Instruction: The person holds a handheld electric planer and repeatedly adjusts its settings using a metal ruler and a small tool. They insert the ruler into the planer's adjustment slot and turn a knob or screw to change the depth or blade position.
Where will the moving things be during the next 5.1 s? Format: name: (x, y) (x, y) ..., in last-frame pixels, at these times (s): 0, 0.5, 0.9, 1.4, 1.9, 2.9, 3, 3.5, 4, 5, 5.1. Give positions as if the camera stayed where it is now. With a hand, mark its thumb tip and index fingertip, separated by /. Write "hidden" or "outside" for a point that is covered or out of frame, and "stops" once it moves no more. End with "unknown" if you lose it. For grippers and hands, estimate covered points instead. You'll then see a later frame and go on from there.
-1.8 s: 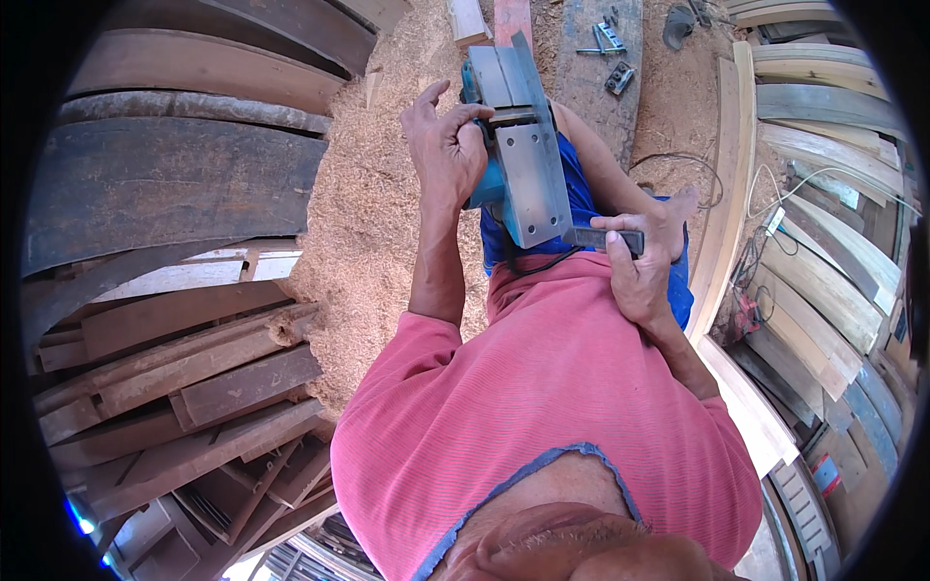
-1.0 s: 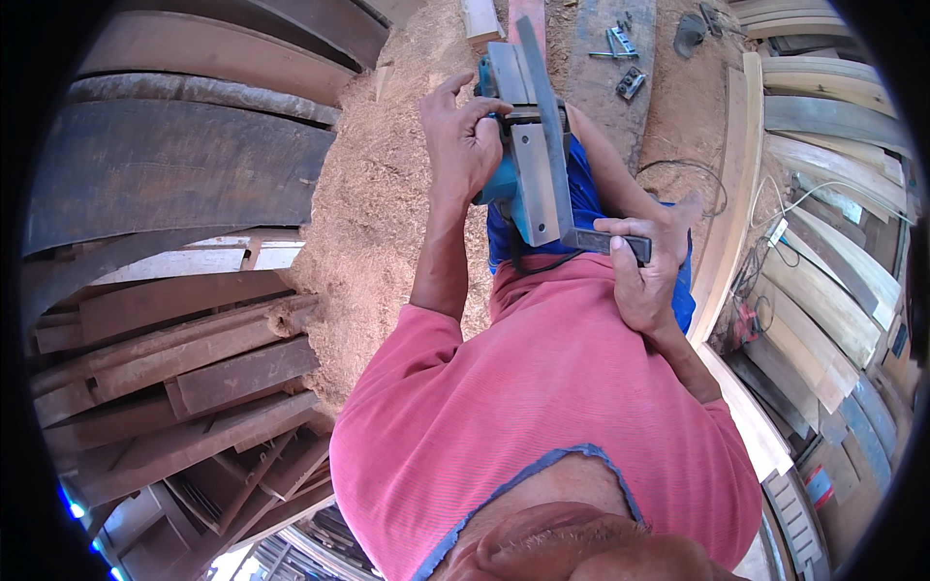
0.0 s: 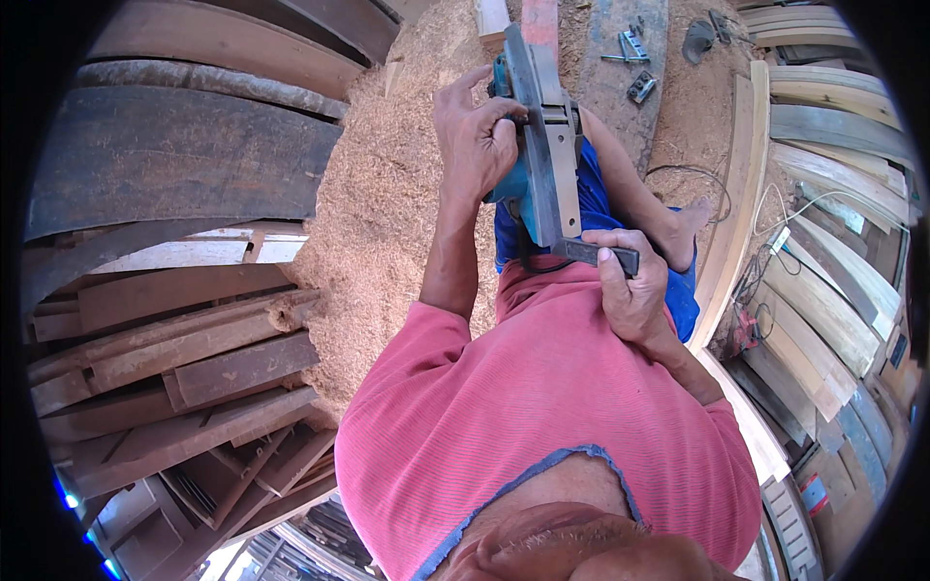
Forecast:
teal electric planer: (538, 144) (528, 148) (523, 145) (524, 138) (517, 140) (529, 136) stops
metal try square ruler with black handle: (538, 154) (646, 120) (614, 132) (602, 138) (624, 119) (642, 154) (640, 153) (638, 155) (668, 152) (512, 229) (511, 230)
left hand: (502, 122)/(520, 112) (493, 146)/(467, 102) (483, 156)/(452, 113) (477, 128)/(435, 81) (492, 111)/(465, 72) (507, 103)/(487, 73) (506, 104)/(486, 73) (508, 103)/(486, 73) (506, 101)/(482, 73) (501, 93)/(502, 72) (502, 92)/(506, 72)
right hand: (606, 250)/(596, 240) (680, 208)/(677, 194) (667, 180)/(663, 170) (636, 177)/(627, 167) (651, 158)/(645, 132) (695, 209)/(674, 164) (692, 208)/(672, 161) (688, 207)/(666, 160) (715, 203)/(706, 149) (502, 286)/(499, 286) (500, 283)/(499, 286)

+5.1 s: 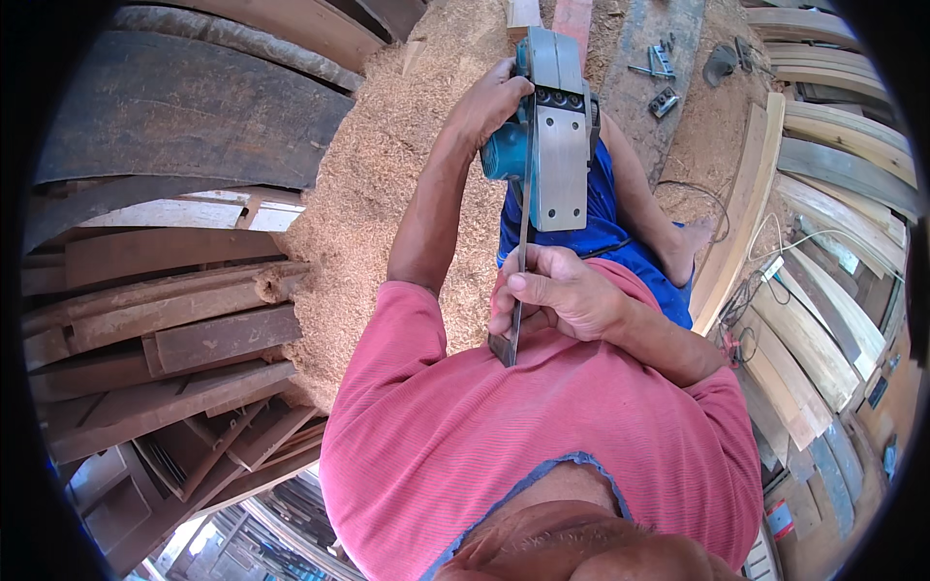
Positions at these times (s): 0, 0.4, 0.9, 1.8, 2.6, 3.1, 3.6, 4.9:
metal try square ruler with black handle: (525, 225) (526, 226) (527, 226) (689, 246) (792, 170) (679, 141) (566, 147) (556, 144)
left hand: (530, 86)/(534, 67) (531, 84)/(536, 70) (530, 85)/(532, 67) (539, 111)/(528, 62) (511, 108)/(526, 94) (511, 107)/(531, 94) (513, 107)/(532, 94) (517, 103)/(539, 95)
right hand: (509, 278)/(505, 280) (508, 273)/(503, 279) (513, 278)/(506, 279) (680, 254)/(668, 246) (746, 238)/(757, 230) (718, 222)/(727, 222) (620, 237)/(630, 234) (607, 235)/(617, 233)

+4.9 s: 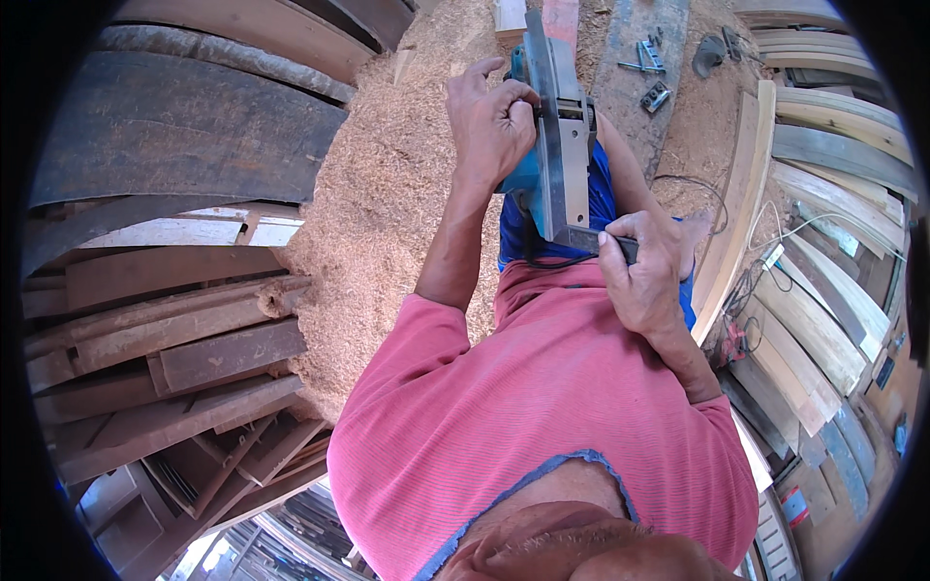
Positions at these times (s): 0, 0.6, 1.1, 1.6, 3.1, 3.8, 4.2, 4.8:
metal try square ruler with black handle: (551, 145) (549, 145) (550, 145) (585, 144) (667, 162) (699, 157) (650, 167) (643, 168)
left hand: (509, 107)/(531, 97) (511, 110)/(532, 101) (505, 106)/(528, 97) (497, 106)/(522, 96) (515, 101)/(493, 72) stops
right hand: (607, 234)/(617, 231) (601, 240)/(610, 236) (608, 236)/(616, 233) (633, 226)/(639, 225) (624, 263)/(610, 244) (704, 203)/(700, 157) (694, 225)/(680, 178) (691, 220)/(672, 179)

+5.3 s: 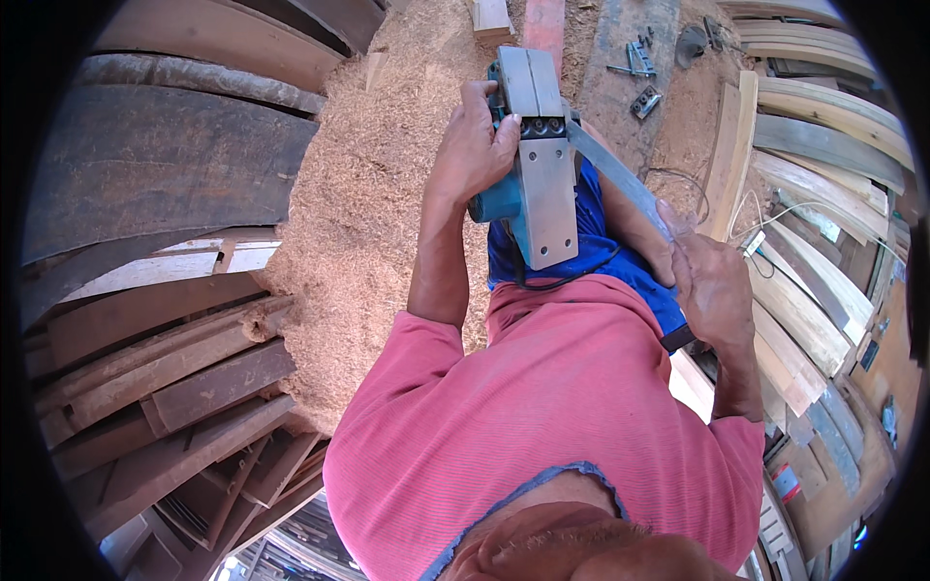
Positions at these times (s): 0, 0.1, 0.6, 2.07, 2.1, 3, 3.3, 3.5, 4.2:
metal try square ruler with black handle: (638, 193) (641, 195) (638, 191) (669, 247) (673, 238) (596, 163) (578, 160) (570, 161) (570, 160)
left hand: (514, 118)/(488, 88) (514, 118)/(488, 88) (513, 118)/(486, 88) (510, 154)/(538, 141) (510, 154)/(537, 141) (487, 133)/(509, 117) (489, 133)/(513, 117) (483, 133)/(511, 117) (495, 133)/(522, 126)
right hand: (682, 252)/(665, 206) (684, 254)/(669, 208) (686, 251)/(672, 205) (636, 282)/(640, 251) (642, 277)/(648, 246) (662, 251)/(657, 234) (640, 250)/(636, 235) (628, 255)/(623, 241) (626, 255)/(622, 243)

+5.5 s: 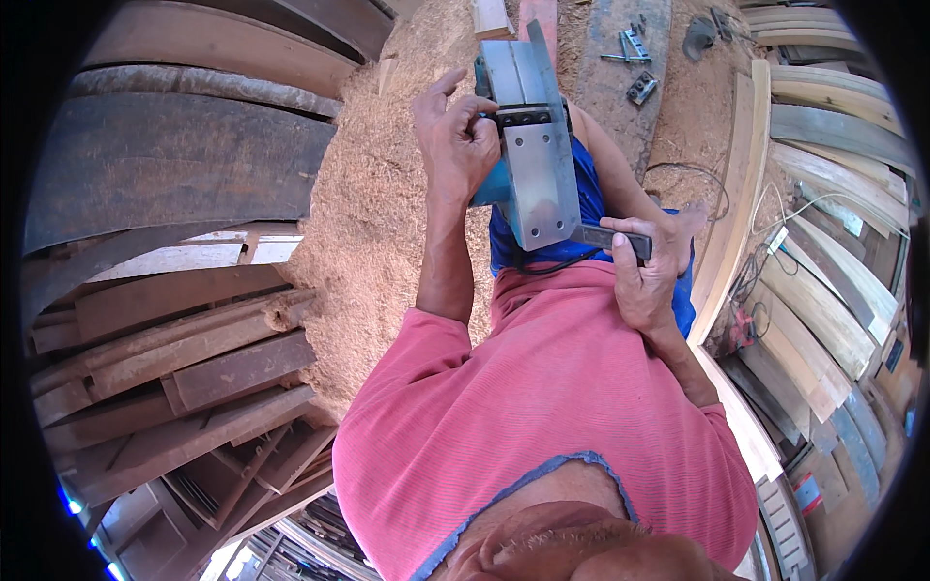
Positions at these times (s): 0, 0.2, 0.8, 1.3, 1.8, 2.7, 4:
metal try square ruler with black handle: (562, 145) (561, 146) (568, 145) (595, 96) (577, 79) stops
small T-handle socket wrench: (625, 58) (625, 58) (625, 58) (625, 58) (614, 53) (568, 92) (564, 102)
left hand: (475, 122)/(489, 107) (480, 121)/(497, 111) (471, 120)/(496, 106) (491, 123)/(472, 90) stops
right hand: (619, 234)/(615, 221) (619, 235)/(615, 222) (632, 222)/(629, 209) (640, 133)/(648, 129) (624, 70)/(620, 59) (590, 126)/(584, 104) (577, 128)/(566, 98)

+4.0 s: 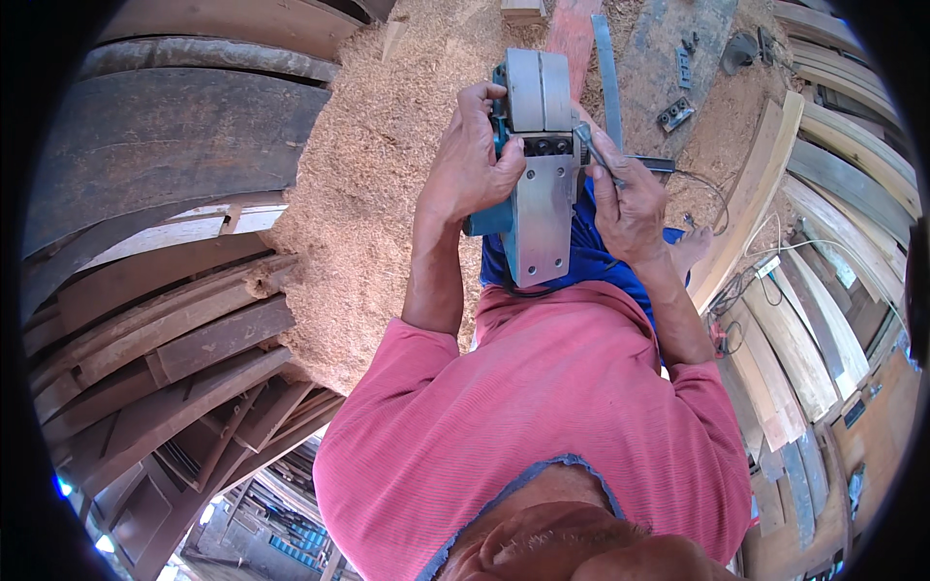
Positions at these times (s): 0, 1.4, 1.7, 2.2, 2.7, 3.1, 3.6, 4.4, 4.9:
metal try square ruler with black handle: (612, 102) (612, 102) (612, 102) (612, 102) (612, 102) (612, 102) (611, 100) (674, 179) (610, 263)
small T-handle socket wrench: (599, 155) (599, 156) (594, 160) (580, 159) (615, 146) (645, 81) (637, 98) stops
left hand: (505, 140)/(486, 87) (515, 143)/(487, 90) (512, 138)/(487, 87) (523, 139)/(495, 92) (521, 137)/(496, 89) (502, 134)/(501, 95) (480, 144)/(513, 119) (483, 131)/(508, 119) (494, 128)/(513, 115)
right hand: (600, 164)/(596, 129) (603, 171)/(596, 135) (604, 172)/(592, 137) (594, 171)/(581, 139) (628, 152)/(625, 125) (643, 99)/(637, 86) (654, 162)/(676, 156) (693, 209)/(692, 198) (638, 290)/(640, 273)

